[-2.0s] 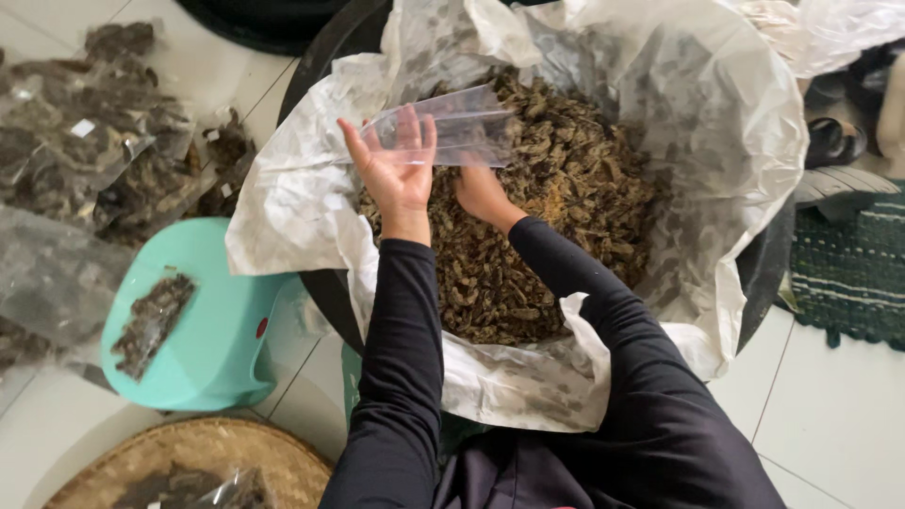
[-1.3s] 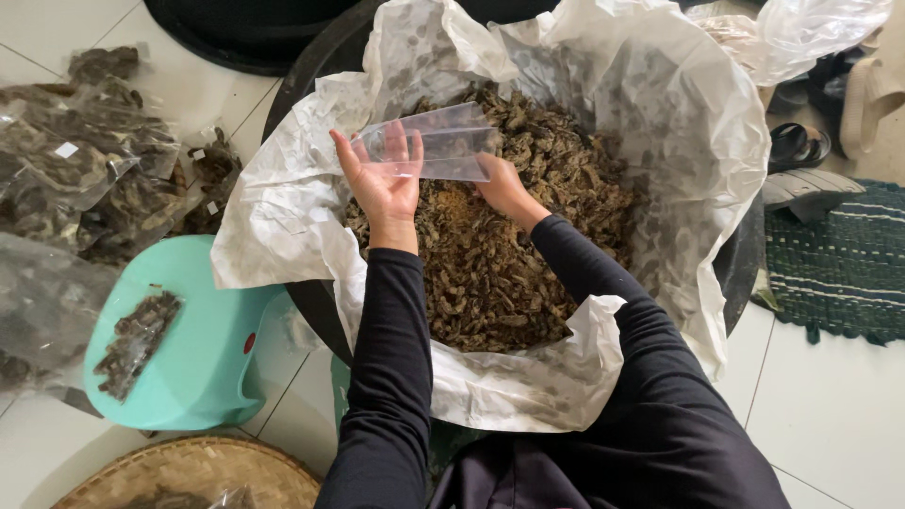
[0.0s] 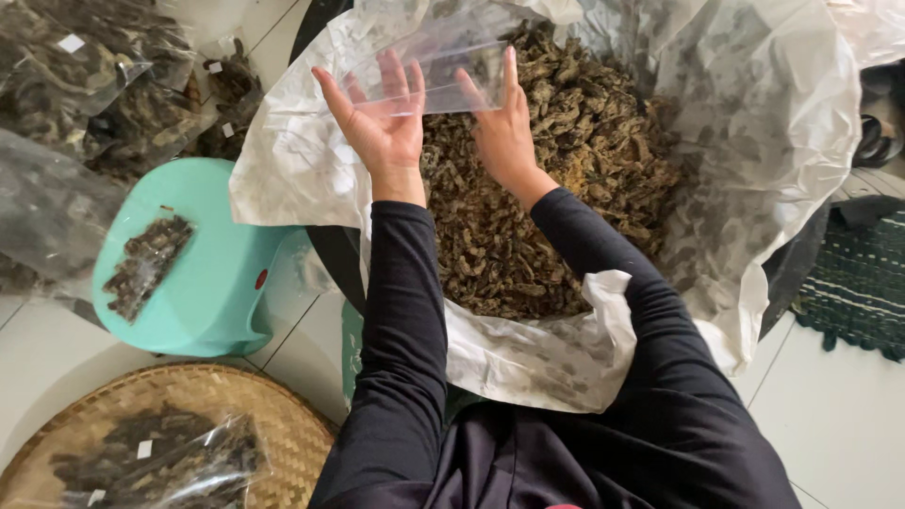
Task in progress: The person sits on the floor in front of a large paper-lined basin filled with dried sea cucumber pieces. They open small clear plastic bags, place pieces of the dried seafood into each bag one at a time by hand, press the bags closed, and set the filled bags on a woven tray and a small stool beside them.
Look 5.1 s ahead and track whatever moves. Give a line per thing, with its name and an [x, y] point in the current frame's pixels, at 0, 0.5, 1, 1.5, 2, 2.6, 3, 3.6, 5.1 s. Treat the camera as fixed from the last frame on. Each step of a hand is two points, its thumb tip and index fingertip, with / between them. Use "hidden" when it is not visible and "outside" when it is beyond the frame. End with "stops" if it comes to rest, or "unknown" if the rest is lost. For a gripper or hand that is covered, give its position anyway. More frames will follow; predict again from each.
clear plastic bag: [424, 73] [438, 79] [448, 60] [460, 68] [459, 69] [439, 59] [454, 55] [453, 59] [468, 61]
handful of dried sea cucumber pieces: hidden hidden [492, 264] outside [481, 42] [422, 88] [430, 90] [429, 92] hidden
left hand: [318, 83]/[350, 67] [332, 85]/[363, 73] [348, 91]/[394, 89] [365, 97]/[406, 100] [363, 102]/[422, 87] [340, 90]/[396, 64] [351, 84]/[408, 60] [353, 86]/[409, 61] [366, 92]/[431, 62]
right hand: [474, 122]/[456, 82] [488, 293]/[460, 287] [524, 266]/[509, 260] outside [510, 23]/[481, 21] [467, 301]/[430, 268] [494, 293]/[449, 283] [515, 263]/[494, 263] [583, 22]/[576, 9]

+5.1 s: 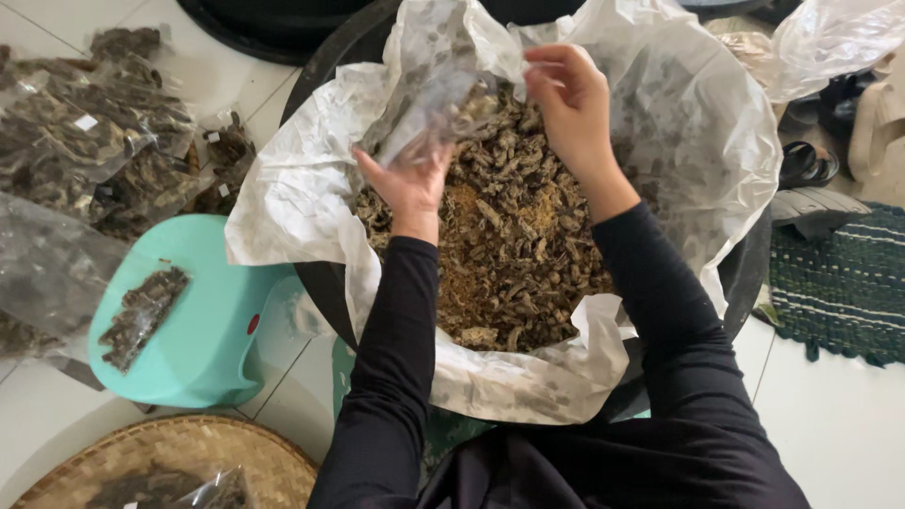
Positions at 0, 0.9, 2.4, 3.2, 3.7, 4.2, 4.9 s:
clear plastic bag: [438, 117] [439, 135] [470, 130] [455, 122] [454, 127] [484, 149] [452, 133]
left hand: [349, 148]/[407, 121] [375, 133]/[396, 118] [421, 165]/[441, 148] [405, 158]/[424, 138] [395, 139]/[420, 118] [437, 149]/[459, 136] [408, 131]/[435, 113]
right hand: [529, 80]/[520, 69] [548, 298]/[534, 298] [496, 55]/[531, 29] [510, 98]/[494, 83] [510, 132]/[497, 105] [520, 135]/[508, 132] [496, 181]/[481, 162]

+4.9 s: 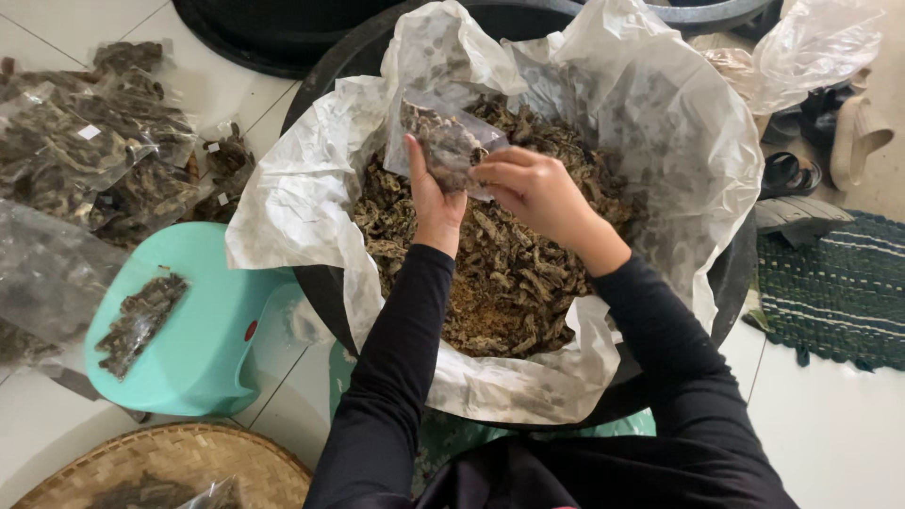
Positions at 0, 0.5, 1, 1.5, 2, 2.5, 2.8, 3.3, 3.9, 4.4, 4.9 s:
clear plastic bag: [447, 143] [437, 151] [454, 140] [245, 267] outside outside outside hidden hidden hidden hidden
clear plastic bag: hidden hidden hidden hidden hidden hidden hidden [310, 338] [662, 178] [565, 186] [521, 171]
left hand: [405, 142]/[430, 124] [390, 148]/[409, 138] [432, 135]/[453, 122] [279, 264]/[287, 231] outside outside [328, 304]/[279, 296] [298, 362]/[294, 355] [594, 188]/[597, 172] [543, 172]/[537, 160] [523, 170]/[499, 148]
right hand: [489, 189]/[475, 170] [515, 193]/[499, 176] [504, 173]/[491, 164] [524, 148]/[523, 146] [496, 180]/[491, 183] [496, 182]/[486, 180] [524, 217]/[517, 208] [552, 230]/[544, 216] [676, 131]/[648, 121] [621, 123]/[621, 125] [547, 179]/[534, 166]

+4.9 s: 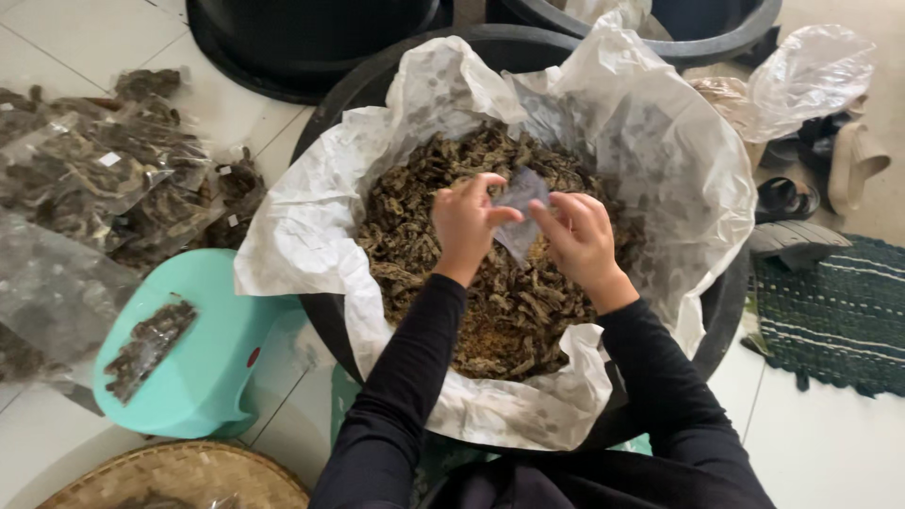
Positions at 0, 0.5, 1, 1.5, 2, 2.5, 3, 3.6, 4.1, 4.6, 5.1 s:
clear plastic bag: [519, 209] [516, 213] [508, 214] [450, 220] [463, 209] [501, 198] [509, 241] [415, 188] [392, 176] [395, 176] [421, 168]
left hand: [520, 210]/[498, 186] [519, 218]/[486, 209] [513, 223]/[483, 206] [536, 243]/[507, 222] [555, 258]/[531, 225] [458, 188]/[492, 167] [484, 199]/[505, 157] [371, 161]/[377, 149] [311, 174]/[332, 152] [314, 175]/[339, 160] [343, 188]/[382, 182]
right hand: [544, 218]/[531, 206] [521, 241]/[518, 222] [520, 247]/[512, 222] [519, 254]/[506, 230] [515, 253]/[507, 247] [508, 261]/[487, 227] [506, 260]/[514, 206] [492, 252]/[488, 218] [387, 216]/[390, 167] [406, 281]/[387, 243] [504, 283]/[495, 268]

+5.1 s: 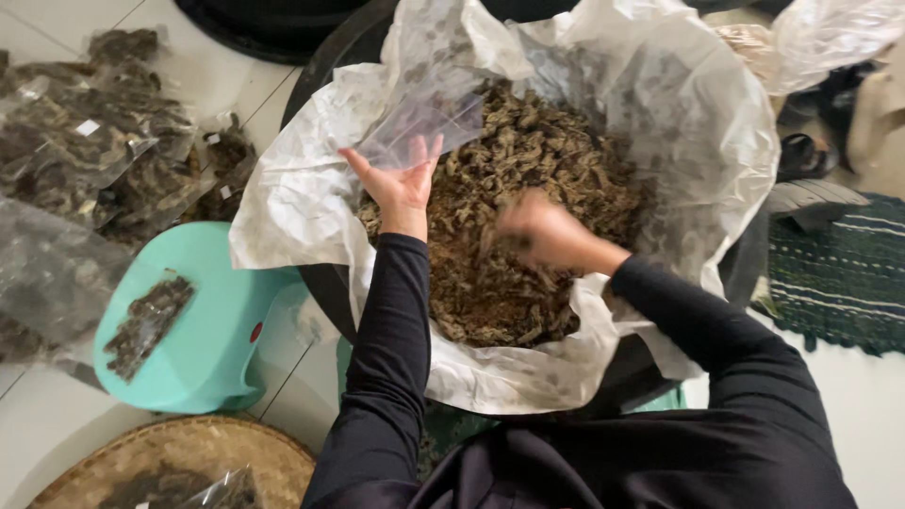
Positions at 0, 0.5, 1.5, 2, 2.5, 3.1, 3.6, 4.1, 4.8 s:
clear plastic bag: [421, 127] [454, 131] [424, 123] [449, 121] [428, 120] [446, 124] [441, 113] [433, 121] [378, 129]
handful of dried sea cucumber pieces: [502, 233] [505, 58] [404, 158] [420, 151] [411, 161] [427, 158] [421, 146] hidden hidden
handful of dried sea cucumber pieces: hidden hidden hidden hidden [552, 82] [508, 80] [485, 67] [440, 125] [371, 135]
left hand: [340, 149]/[380, 144] [379, 152]/[435, 158] [344, 157]/[396, 143] [364, 136]/[406, 145] [354, 154]/[406, 148] [373, 149]/[424, 146] [389, 139]/[429, 125] [360, 149]/[411, 121] [321, 134]/[337, 115]
right hand: [511, 247]/[502, 231] [488, 95]/[497, 39] [465, 106]/[493, 76] [511, 186]/[494, 153] [562, 118]/[580, 68] [499, 86]/[492, 62] [487, 80]/[482, 48] [481, 89]/[475, 76] [419, 116]/[405, 100]

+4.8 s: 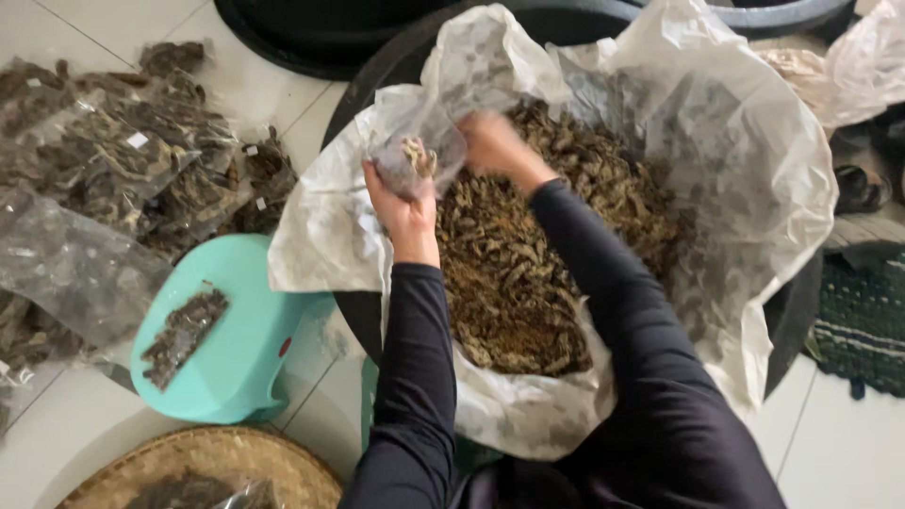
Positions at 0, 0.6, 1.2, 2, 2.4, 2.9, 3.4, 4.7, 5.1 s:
clear plastic bag: [417, 153] [433, 149] [448, 149] [447, 148] [466, 157] [482, 147] [480, 134] [472, 151] [488, 146]
handful of dried sea cucumber pieces: hidden hidden hidden hidden hidden [579, 164] [536, 125] [536, 165] [499, 147]
left hand: [361, 157]/[377, 138] [369, 159]/[391, 140] [406, 162]/[420, 147] [388, 158]/[405, 140] [415, 145]/[431, 146] [428, 158]/[457, 151] [435, 159]/[456, 141] [425, 163]/[450, 135] [436, 160]/[462, 139]
right hand: [459, 142]/[446, 126] [466, 242]/[443, 216] [484, 144]/[480, 98] [513, 159]/[508, 144] [417, 296]/[407, 258] [566, 200]/[567, 173] [538, 139]/[542, 103] [579, 169]/[570, 160] [561, 160]/[546, 132]

